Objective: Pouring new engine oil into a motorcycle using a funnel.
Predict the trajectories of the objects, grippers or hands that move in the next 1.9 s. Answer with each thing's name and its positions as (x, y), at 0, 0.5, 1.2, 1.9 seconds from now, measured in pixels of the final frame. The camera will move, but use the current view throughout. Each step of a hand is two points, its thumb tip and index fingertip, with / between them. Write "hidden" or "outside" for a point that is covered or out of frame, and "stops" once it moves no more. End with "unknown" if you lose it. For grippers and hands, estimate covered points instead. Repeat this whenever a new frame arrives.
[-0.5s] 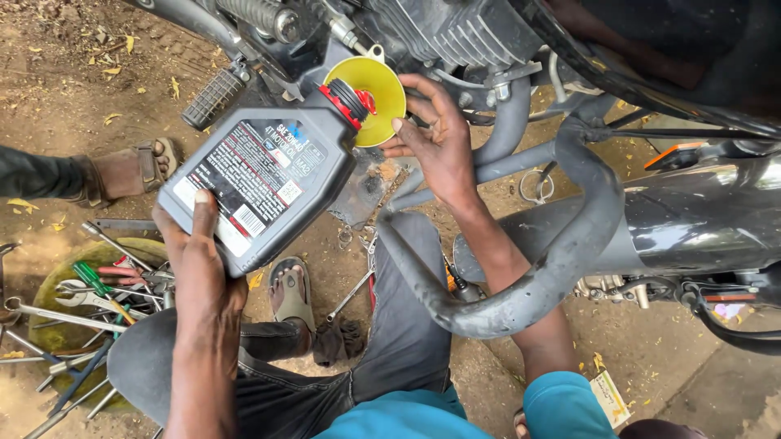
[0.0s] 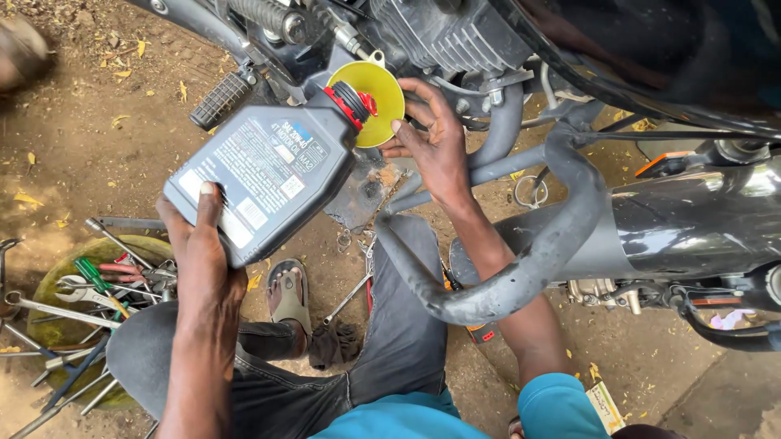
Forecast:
left hand: (208, 187)/(190, 178) (214, 178)/(196, 170) (223, 179)/(198, 170) (223, 181)/(199, 174)

